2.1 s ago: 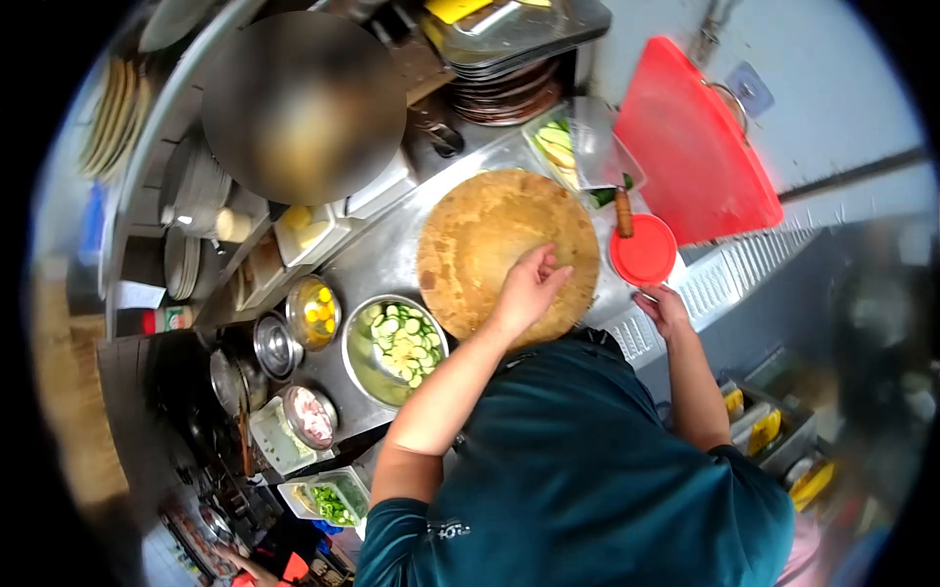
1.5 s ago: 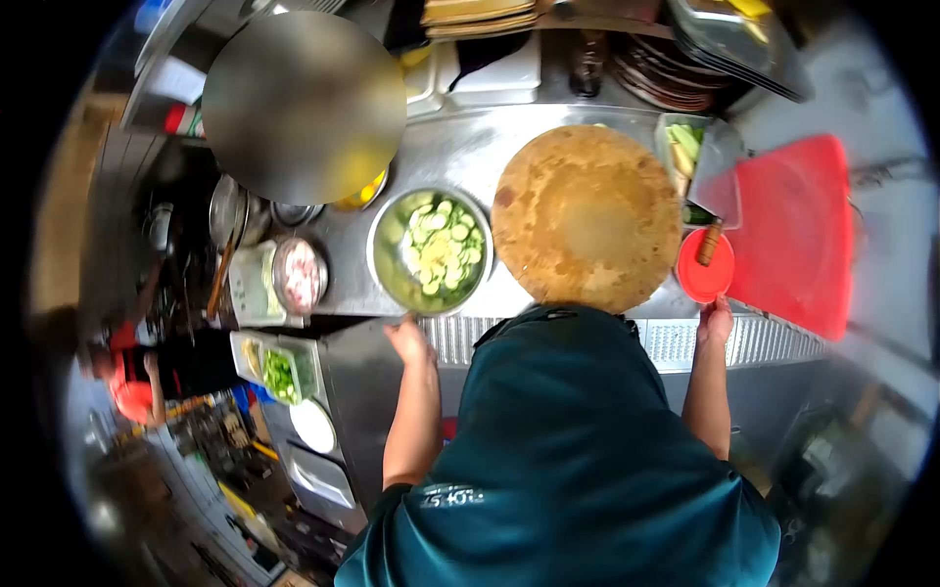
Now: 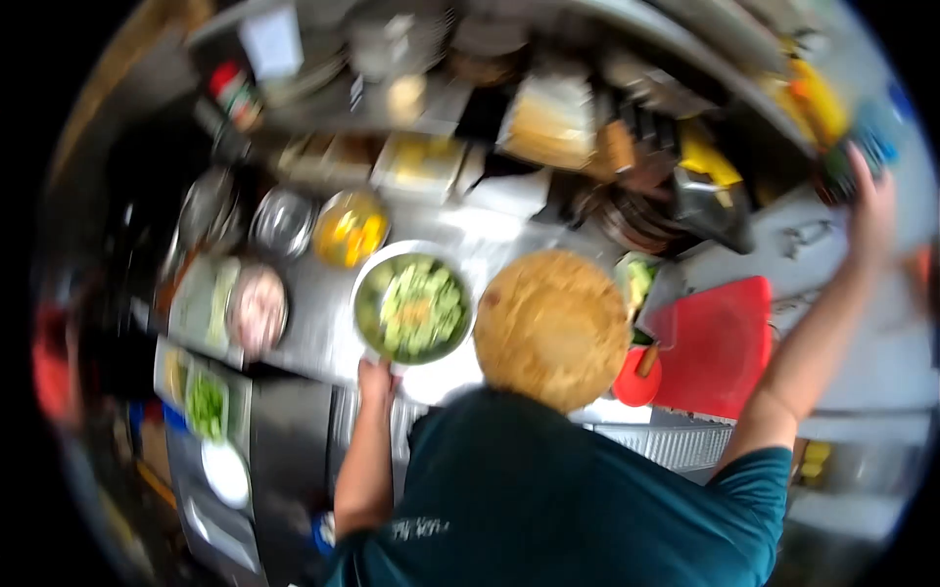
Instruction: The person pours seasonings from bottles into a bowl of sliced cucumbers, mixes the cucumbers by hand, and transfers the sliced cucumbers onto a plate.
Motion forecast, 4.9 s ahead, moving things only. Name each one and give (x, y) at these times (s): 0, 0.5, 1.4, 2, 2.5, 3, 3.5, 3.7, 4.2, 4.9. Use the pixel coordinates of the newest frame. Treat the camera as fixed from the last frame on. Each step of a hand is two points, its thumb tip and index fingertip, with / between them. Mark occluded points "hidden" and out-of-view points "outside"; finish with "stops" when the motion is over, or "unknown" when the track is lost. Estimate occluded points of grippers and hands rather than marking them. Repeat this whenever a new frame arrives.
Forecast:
seasoning bottle with blue cap: (853, 166) (472, 311) (453, 287) (458, 308) (475, 314) (636, 265) (821, 93) (816, 77) (823, 80) (823, 80)
left hand: (389, 350)/(386, 347) (389, 356)/(385, 352) (385, 355)/(381, 351) (389, 354)/(384, 350) (394, 358)/(389, 352) (396, 362)/(390, 353) (392, 364)/(387, 360) (383, 365)/(379, 366) (281, 112)/(285, 118) (278, 64)/(284, 62)
right hand: (854, 145)/(854, 136) (504, 314)/(495, 296) (458, 300)/(456, 282) (471, 310)/(467, 300) (494, 324)/(492, 315) (613, 305)/(646, 246) (818, 82)/(826, 89) (817, 81)/(831, 92) (652, 339)/(681, 306) (647, 444)/(669, 425)

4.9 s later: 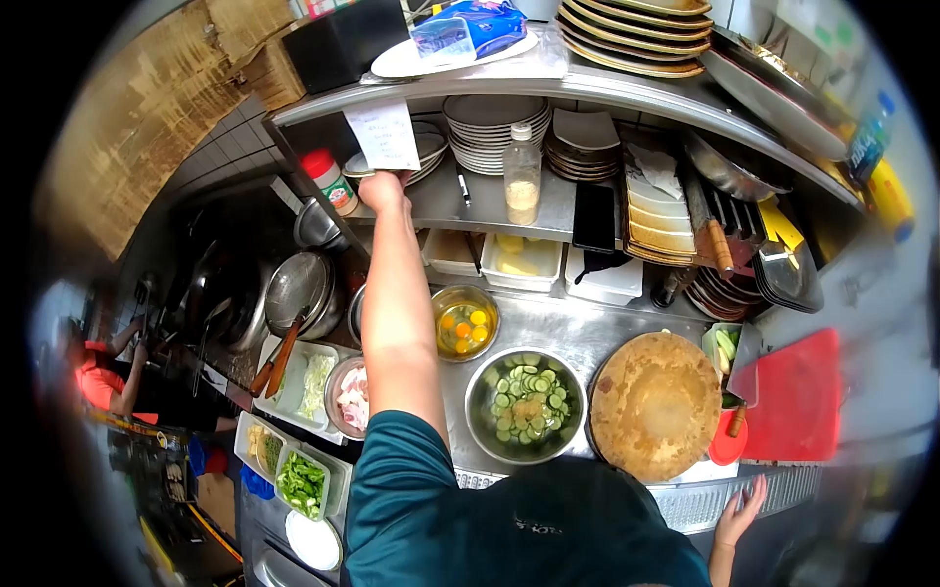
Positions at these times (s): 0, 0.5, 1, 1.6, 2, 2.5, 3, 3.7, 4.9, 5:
large steel mixing bowl: (524, 406) (524, 406) (524, 406) (524, 404) (528, 415) (606, 407) (617, 405) stops
round white plate: (398, 151) (407, 251) (653, 412) (678, 402) (683, 404) (694, 393) stops
pile of cucumber slices: (529, 404) (529, 404) (529, 404) (532, 407) (530, 418) (606, 408) stops
left hand: (381, 156)/(386, 155) (405, 283)/(409, 279) (624, 417)/(623, 423) (509, 454)/(506, 457) (504, 464)/(502, 462) (566, 450)/(568, 445) (610, 414)/(584, 388) (603, 373)/(596, 359) (615, 411)/(613, 393) (619, 413)/(619, 392)
right hand: (741, 497)/(760, 478) (735, 469)/(750, 448) (657, 467)/(654, 445) (680, 453)/(681, 432) (683, 448)/(692, 425) (696, 439)/(693, 424) (640, 395)/(643, 375) (639, 392)/(639, 371) (627, 403)/(625, 388) (628, 402)/(625, 387)

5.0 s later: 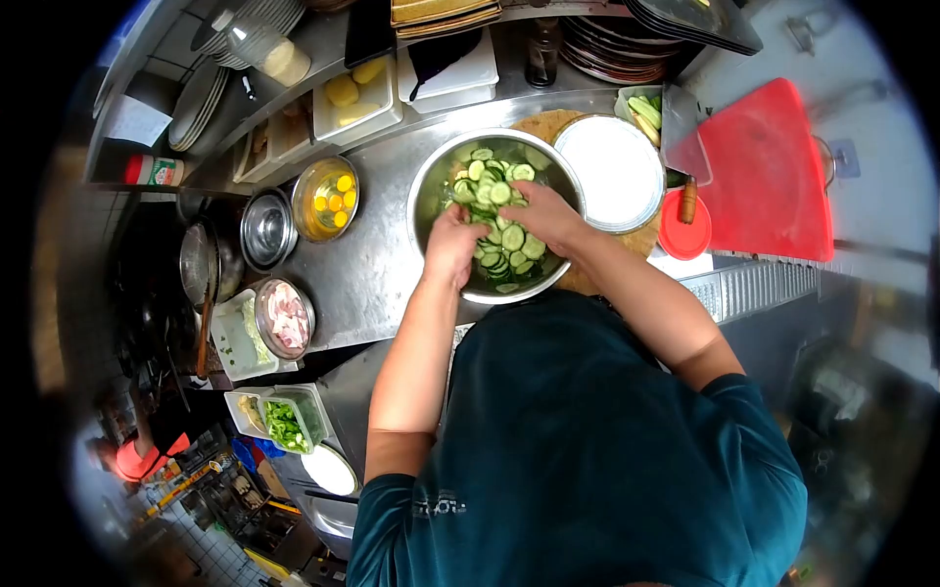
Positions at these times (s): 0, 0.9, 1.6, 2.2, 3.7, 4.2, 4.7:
left hand: (492, 227)/(487, 200) (447, 201)/(456, 206) (471, 207)/(450, 184) (470, 195)/(457, 190) (479, 204)/(472, 180) (489, 230)/(478, 204) (505, 236)/(486, 198)
right hand: (502, 209)/(499, 192) (525, 187)/(533, 176) (509, 179)/(515, 176) (492, 190)/(511, 176) (513, 223)/(504, 161) (525, 204)/(508, 186) (508, 219)/(507, 199)

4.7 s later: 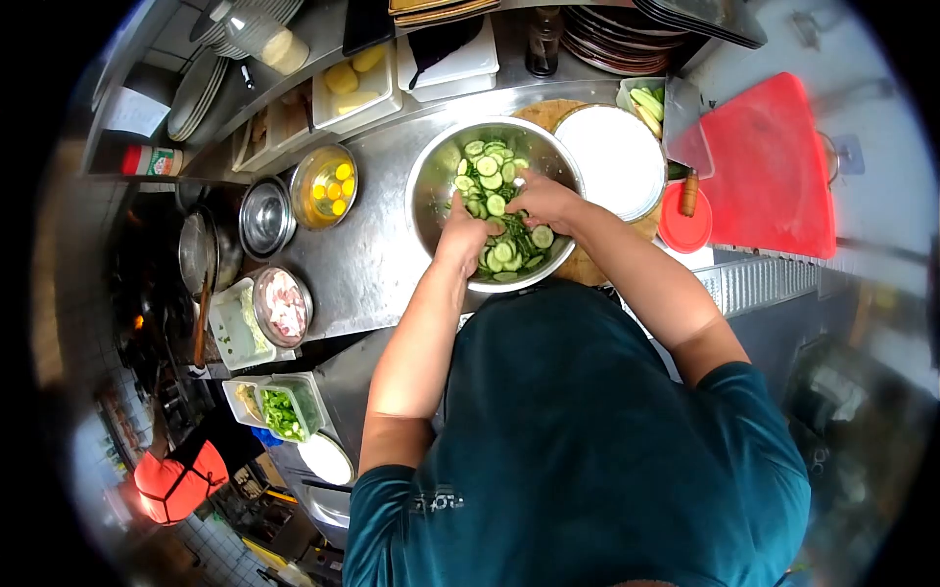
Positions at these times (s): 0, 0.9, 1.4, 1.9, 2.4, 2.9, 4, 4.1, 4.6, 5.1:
left hand: (502, 224)/(483, 186) (474, 179)/(479, 185) (471, 187)/(497, 190) (490, 235)/(477, 163) (476, 181)/(488, 187) (488, 266)/(513, 264) (505, 218)/(496, 187) (493, 216)/(487, 188) (494, 202)/(486, 175) (470, 163)/(469, 181)
right hand: (505, 208)/(505, 188) (503, 164)/(498, 174) (523, 178)/(496, 185) (528, 240)/(480, 178) (493, 200)/(499, 171) (541, 239)/(539, 243) (505, 180)/(496, 184) (501, 177)/(500, 168) (487, 189)/(493, 164) (492, 163)/(498, 164)

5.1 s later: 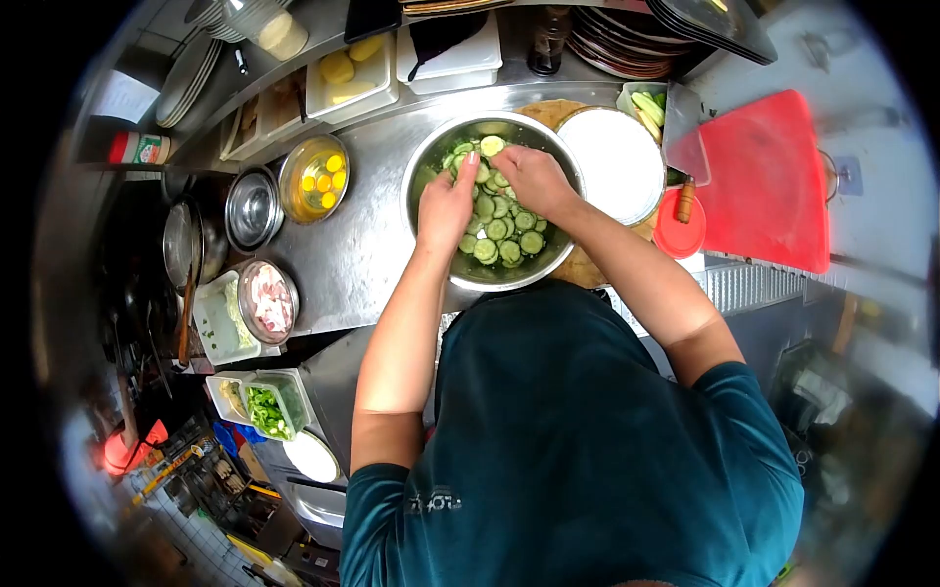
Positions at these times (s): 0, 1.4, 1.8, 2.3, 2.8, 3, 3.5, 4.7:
left hand: (471, 162)/(468, 180) (463, 211)/(451, 184) (493, 220)/(487, 183) (480, 192)/(481, 179) (500, 202)/(476, 163) (497, 194)/(488, 177) (483, 189)/(486, 168) (471, 208)/(472, 176)
right hand: (494, 163)/(499, 163) (519, 197)/(532, 153) (499, 202)/(493, 188) (503, 173)/(501, 159) (494, 186)/(497, 162) (487, 173)/(493, 176) (496, 198)/(480, 178) (534, 165)/(513, 163)

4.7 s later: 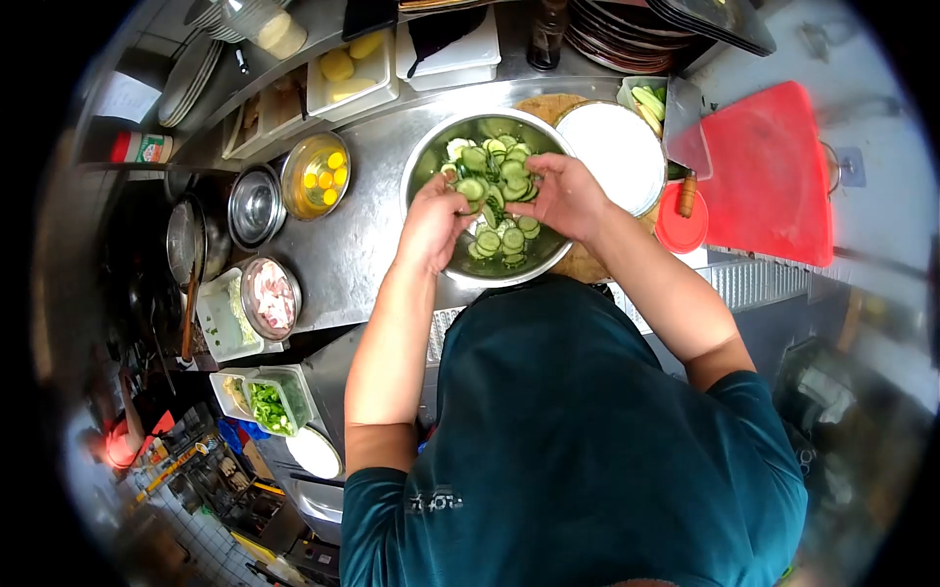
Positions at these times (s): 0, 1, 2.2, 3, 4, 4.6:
pile of cucumber slices: (495, 188) (493, 192) (498, 203) (488, 201) (497, 200) (504, 209)
left hand: (468, 201)/(470, 170) (486, 178)/(467, 177) (481, 149)/(447, 139) (450, 170)/(456, 177) (451, 156)/(488, 161) (519, 168)/(488, 166)
right hand: (531, 157)/(510, 156) (522, 158)/(500, 170) (548, 153)/(521, 164) (519, 153)/(509, 167) (487, 147)/(476, 161) (536, 168)/(507, 170)

